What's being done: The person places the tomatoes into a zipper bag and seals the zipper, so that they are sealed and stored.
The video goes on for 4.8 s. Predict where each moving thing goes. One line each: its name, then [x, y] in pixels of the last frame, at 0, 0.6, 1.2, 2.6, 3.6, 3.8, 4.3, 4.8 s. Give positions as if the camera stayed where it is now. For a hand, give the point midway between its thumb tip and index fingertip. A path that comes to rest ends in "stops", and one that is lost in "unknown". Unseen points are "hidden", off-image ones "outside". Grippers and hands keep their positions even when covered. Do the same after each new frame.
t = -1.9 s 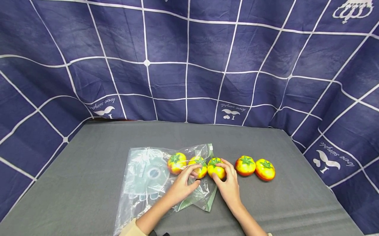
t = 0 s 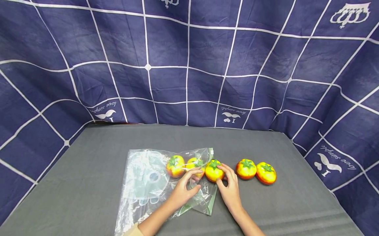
yellow-red tomato: [214, 171] [209, 172] [206, 172] [197, 176] stops
right hand: [216, 175] [209, 178] [206, 178] [202, 183] [225, 176] [233, 175] [257, 172] [268, 173]

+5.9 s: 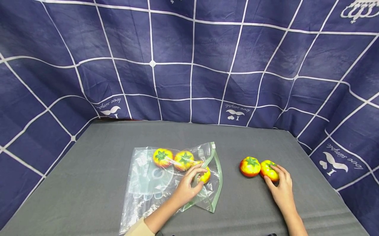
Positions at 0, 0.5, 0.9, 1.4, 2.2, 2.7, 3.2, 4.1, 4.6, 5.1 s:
yellow-red tomato: [270, 171] [270, 171] [270, 171] [270, 170] [272, 169] [272, 169] [265, 166] [236, 172] [224, 175] [221, 172]
right hand: [269, 175] [270, 174] [270, 174] [271, 174] [274, 172] [275, 170] [268, 169] [236, 177] [223, 180] [218, 176]

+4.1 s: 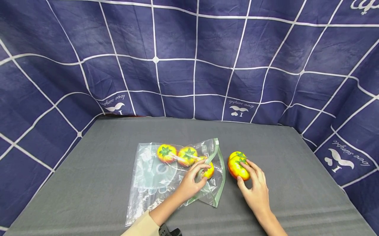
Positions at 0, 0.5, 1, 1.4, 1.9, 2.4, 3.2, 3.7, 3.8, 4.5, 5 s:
yellow-red tomato: [239, 168] [227, 171] [224, 168] [222, 163] [222, 163] [220, 162] [211, 167] [209, 168] [209, 168] [209, 167] [204, 170]
right hand: [240, 173] [226, 176] [222, 173] [220, 166] [219, 166] [217, 167] [209, 172] [209, 173] [209, 172] [210, 170] [207, 176]

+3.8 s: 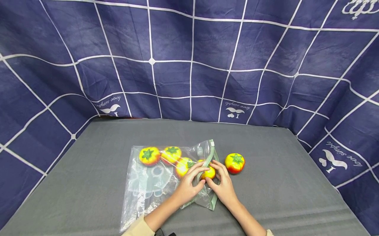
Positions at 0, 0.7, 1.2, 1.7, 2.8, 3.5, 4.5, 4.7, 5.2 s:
yellow-red tomato: [205, 170] [205, 169] [201, 172] [197, 174] [201, 172] stops
right hand: [206, 174] [206, 172] [203, 178] [201, 181] [206, 174] [221, 168] [244, 173] [243, 173] [240, 174]

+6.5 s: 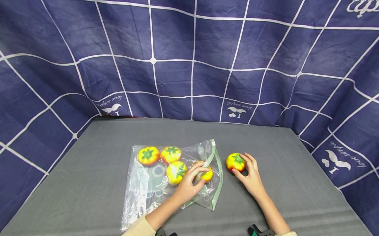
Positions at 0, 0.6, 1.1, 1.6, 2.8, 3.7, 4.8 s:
yellow-red tomato: [236, 163] [236, 164] [236, 163] [225, 166] [222, 172] [218, 173] [208, 174]
right hand: [236, 164] [237, 165] [235, 164] [223, 168] [222, 175] [219, 175] [206, 174]

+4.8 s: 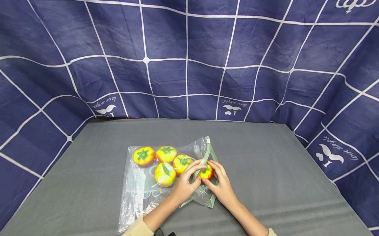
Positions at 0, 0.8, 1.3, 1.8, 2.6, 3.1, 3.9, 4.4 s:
yellow-red tomato: [204, 172] [197, 174] stops
left hand: [202, 175] [202, 176] [201, 175] [202, 175] [201, 175] [201, 175] [205, 166] [207, 148]
right hand: [203, 172] [197, 177] [204, 171] [215, 179] [207, 194] [205, 196] [207, 197] [207, 198]

